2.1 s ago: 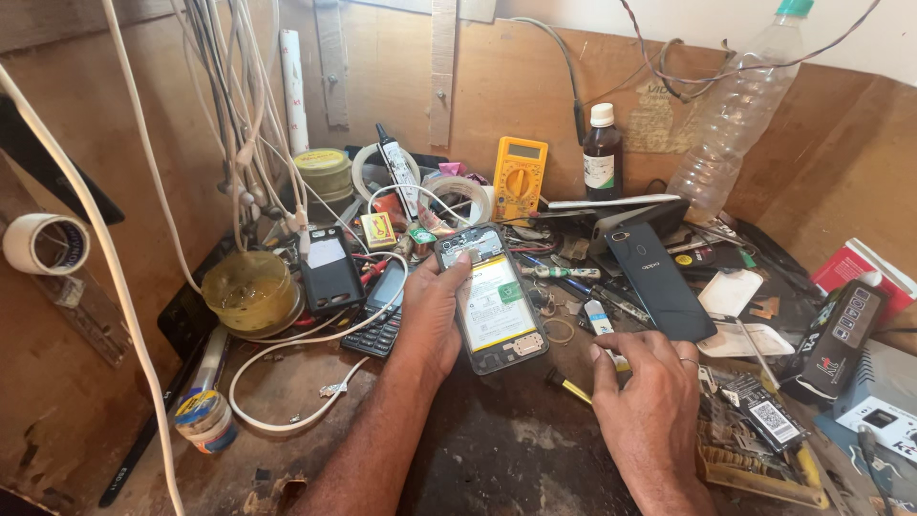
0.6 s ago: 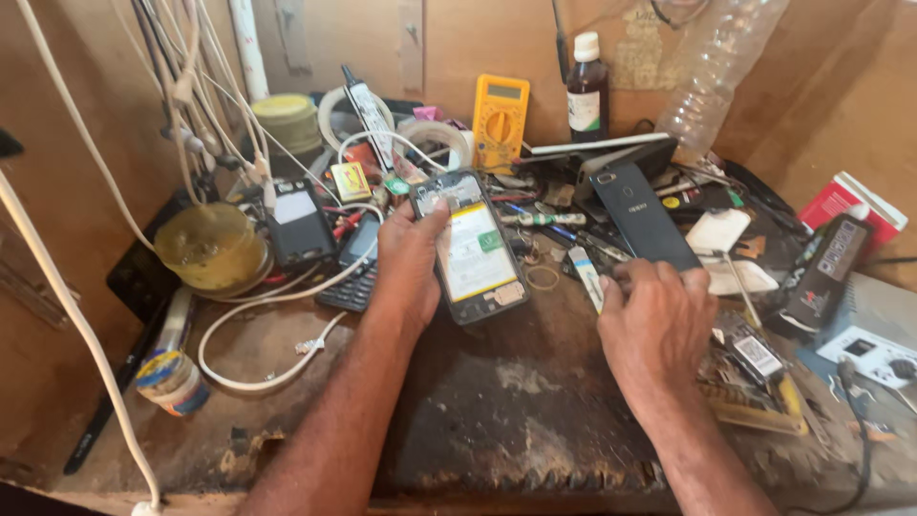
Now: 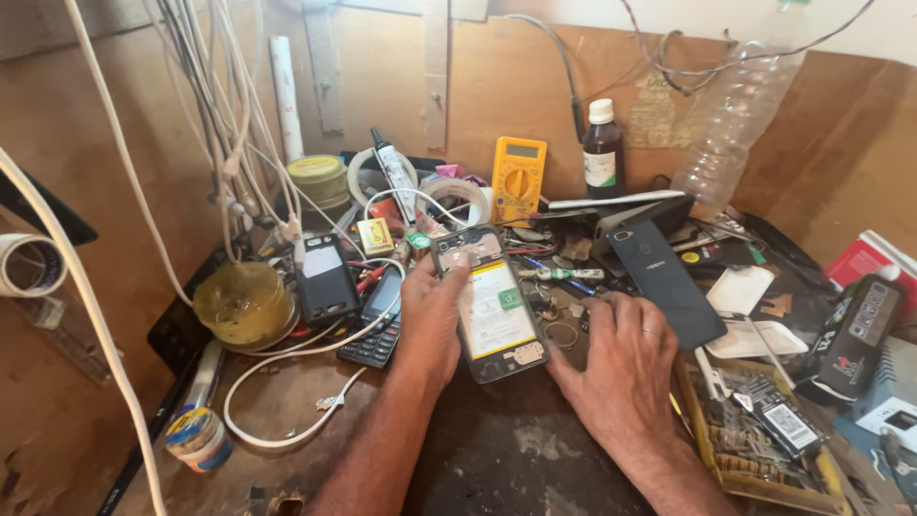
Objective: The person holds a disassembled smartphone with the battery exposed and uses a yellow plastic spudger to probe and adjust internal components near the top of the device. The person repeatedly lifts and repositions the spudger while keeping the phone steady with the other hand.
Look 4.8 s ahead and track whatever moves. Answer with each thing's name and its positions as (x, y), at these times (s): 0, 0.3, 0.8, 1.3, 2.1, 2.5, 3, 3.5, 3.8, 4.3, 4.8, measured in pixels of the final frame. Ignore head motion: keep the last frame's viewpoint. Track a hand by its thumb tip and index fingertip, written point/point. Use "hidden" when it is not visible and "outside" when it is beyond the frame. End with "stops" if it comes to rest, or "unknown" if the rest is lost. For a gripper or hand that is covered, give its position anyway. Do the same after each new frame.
opened smartphone with exposed battery: (490, 304) (493, 308) (494, 305) (510, 296) (497, 297) (498, 299) stops
left hand: (465, 259)/(474, 247) (469, 261)/(478, 254) (467, 262)/(474, 254) (452, 256)/(519, 255) (448, 261)/(512, 258) (452, 260)/(517, 261) (454, 262)/(520, 262) (465, 263)/(523, 264) (458, 262)/(518, 260) stops
right hand: (549, 349)/(589, 302) (586, 319)/(598, 305) (543, 314)/(539, 297) (558, 321)/(553, 299) (504, 378)/(525, 337) (505, 380)/(524, 345) (502, 380)/(519, 346) (504, 383)/(521, 342) (528, 349)/(543, 327) (549, 331)/(554, 332) (549, 329)/(560, 335)

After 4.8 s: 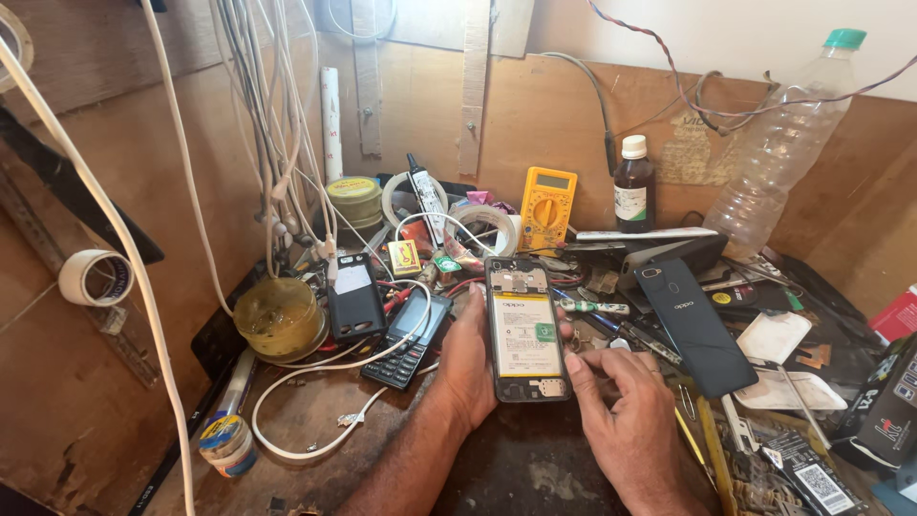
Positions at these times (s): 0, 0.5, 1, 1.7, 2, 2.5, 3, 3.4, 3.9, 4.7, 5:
opened smartphone with exposed battery: (526, 328) (522, 317) (525, 312) (533, 314) (534, 313) (536, 313) (533, 313) (520, 319) (521, 333) (516, 328) (522, 325)
left hand: (473, 283)/(542, 285) (489, 280)/(533, 290) (506, 281)/(508, 266) (523, 284)/(513, 265) (527, 286)/(511, 266) (529, 286)/(512, 260) (521, 286)/(515, 268) (510, 294)/(528, 289) (519, 313)/(520, 301) (507, 305)/(512, 293) (514, 304)/(518, 288)
right hand: (571, 360)/(582, 367) (528, 391)/(547, 357) (559, 378)/(558, 347) (560, 395)/(571, 332) (561, 392)/(571, 332) (567, 385)/(574, 326) (575, 371)/(598, 326) (578, 366)/(590, 343) (555, 372)/(569, 356) (614, 371)/(646, 368) (627, 371)/(651, 379)

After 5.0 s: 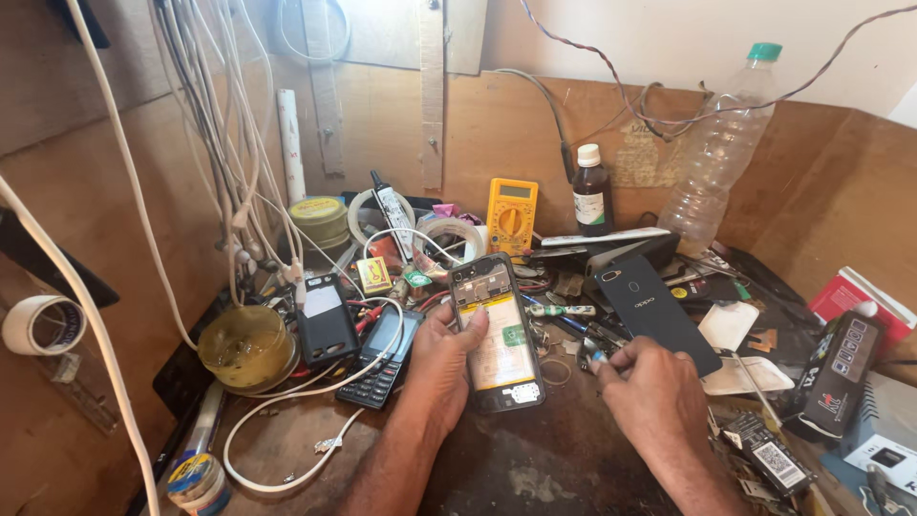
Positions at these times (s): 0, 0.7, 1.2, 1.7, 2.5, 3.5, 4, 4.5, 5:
opened smartphone with exposed battery: (496, 333) (485, 347) (481, 346) (482, 344) (488, 335) (488, 335) (486, 333) stops
small thin metal pry blade: (598, 357) (516, 333) (509, 351) (511, 352) (526, 355) (529, 365) (534, 361) (531, 364) (523, 367)
left hand: (486, 313)/(489, 296) (505, 305)/(494, 299) (500, 302)/(489, 298) (502, 303)/(490, 298) (509, 293)/(487, 291) (508, 292)/(486, 290) (503, 289)/(476, 288) (496, 286)/(470, 285) (507, 257)/(491, 261)
right hand: (598, 368)/(621, 374) (526, 341)/(518, 337) (520, 362)/(512, 353) (519, 362)/(514, 352) (534, 367)/(527, 363) (542, 376)/(534, 376) (544, 373)/(537, 368) (541, 375)/(534, 370) (535, 380)/(528, 377)

